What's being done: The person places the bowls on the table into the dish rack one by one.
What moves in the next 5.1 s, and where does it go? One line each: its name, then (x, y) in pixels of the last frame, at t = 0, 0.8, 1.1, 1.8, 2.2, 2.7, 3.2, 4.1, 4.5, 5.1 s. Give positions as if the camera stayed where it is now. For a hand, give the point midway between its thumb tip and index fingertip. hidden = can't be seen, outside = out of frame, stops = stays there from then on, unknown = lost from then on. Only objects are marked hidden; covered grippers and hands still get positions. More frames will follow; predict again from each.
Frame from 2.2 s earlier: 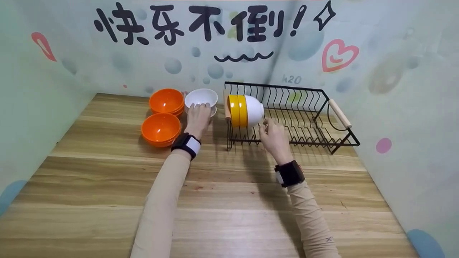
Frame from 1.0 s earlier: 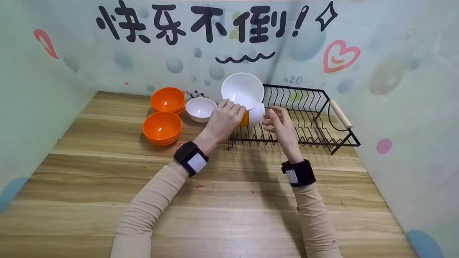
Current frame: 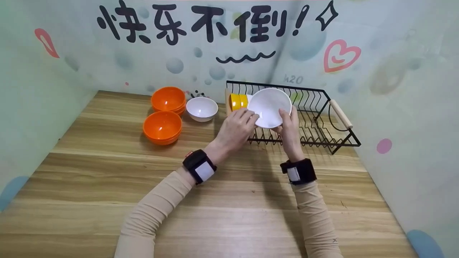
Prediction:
white bowl: (270, 108) (277, 108) (280, 108) (282, 101) (275, 98) (266, 103) (261, 108) (258, 109) (258, 109) (263, 110)
left hand: (255, 115) (229, 113) stops
right hand: (281, 100) (289, 99) (293, 99) (288, 86) (277, 81) (265, 85) (260, 88) (257, 91) (257, 90) (267, 87)

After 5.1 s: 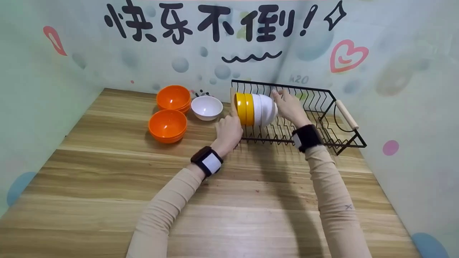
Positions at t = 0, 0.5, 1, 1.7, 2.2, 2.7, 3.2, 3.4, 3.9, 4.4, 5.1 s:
white bowl: (207, 108) (207, 108) (207, 108) (207, 108) (208, 106) (207, 107) (210, 106) (210, 102) (214, 92) (231, 89) (267, 102)
left hand: (234, 115) (234, 113) (234, 112) (216, 112) (212, 112) (212, 112) (214, 112) (215, 109) (218, 102) (233, 102) (261, 116)
right hand: (273, 87) (281, 100) (277, 112) (276, 115) (276, 116) (275, 116) (275, 116) (275, 116) (276, 115) (282, 109) (287, 100)

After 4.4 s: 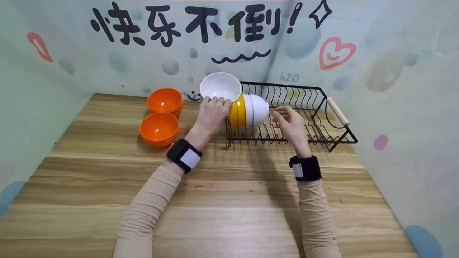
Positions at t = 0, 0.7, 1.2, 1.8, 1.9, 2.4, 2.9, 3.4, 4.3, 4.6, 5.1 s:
white bowl: (220, 88) (256, 99) (268, 106) (273, 108) (275, 108) (280, 109) (283, 109) (291, 110) (287, 100) (280, 101) (270, 107)
left hand: (224, 102) (252, 114) (261, 120) (264, 120) (262, 118) (233, 105) (225, 113) (227, 111) (226, 108) (226, 108) (224, 104)
right hand: (272, 107) (277, 97) (279, 96) (284, 96) (285, 96) (291, 97) (294, 97) (303, 97) (292, 83) (282, 85) (270, 89)

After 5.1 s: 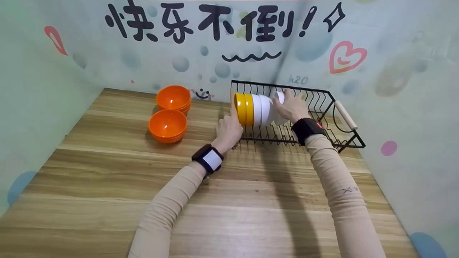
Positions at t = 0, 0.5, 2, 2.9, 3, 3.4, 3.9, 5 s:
left hand: (233, 102) (233, 105) (233, 104) (234, 108) (234, 111) (234, 113) (222, 107) (187, 117)
right hand: (278, 90) (272, 92) (279, 88) (280, 110) (279, 113) (277, 118) stops

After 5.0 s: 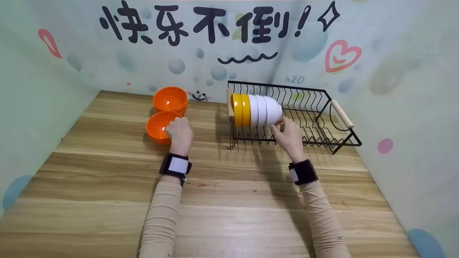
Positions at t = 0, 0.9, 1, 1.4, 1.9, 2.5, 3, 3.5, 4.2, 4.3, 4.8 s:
orange bowl: (164, 125) (171, 115) (174, 112) (193, 101) (221, 98) (249, 107) (264, 114) (270, 118) (284, 116) (287, 115) (300, 114)
left hand: (183, 120) (188, 114) (190, 113) (202, 111) (226, 111) (249, 121) (262, 128) (267, 131) (257, 125) (257, 127) (255, 134)
right hand: (273, 121) (273, 121) (273, 121) (272, 120) (272, 118) (278, 107) (279, 104) (282, 105) (298, 103) (301, 103) (315, 102)

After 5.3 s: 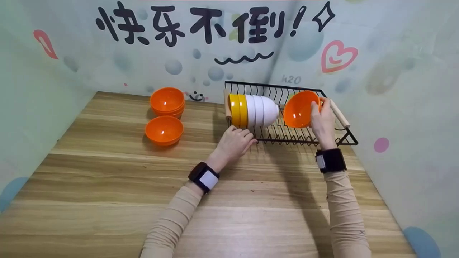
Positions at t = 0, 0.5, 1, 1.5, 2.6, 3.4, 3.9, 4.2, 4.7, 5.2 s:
orange bowl: (301, 110) (294, 101) (286, 104) (277, 110) stops
left hand: (251, 134) (251, 134) (252, 134) (252, 134) (252, 134) (252, 134) (252, 135) (252, 135) (252, 133) (215, 104)
right hand: (314, 94) (303, 82) (290, 83) (276, 89) (272, 93) (275, 96) (275, 103) (273, 115) (271, 121) (269, 125)

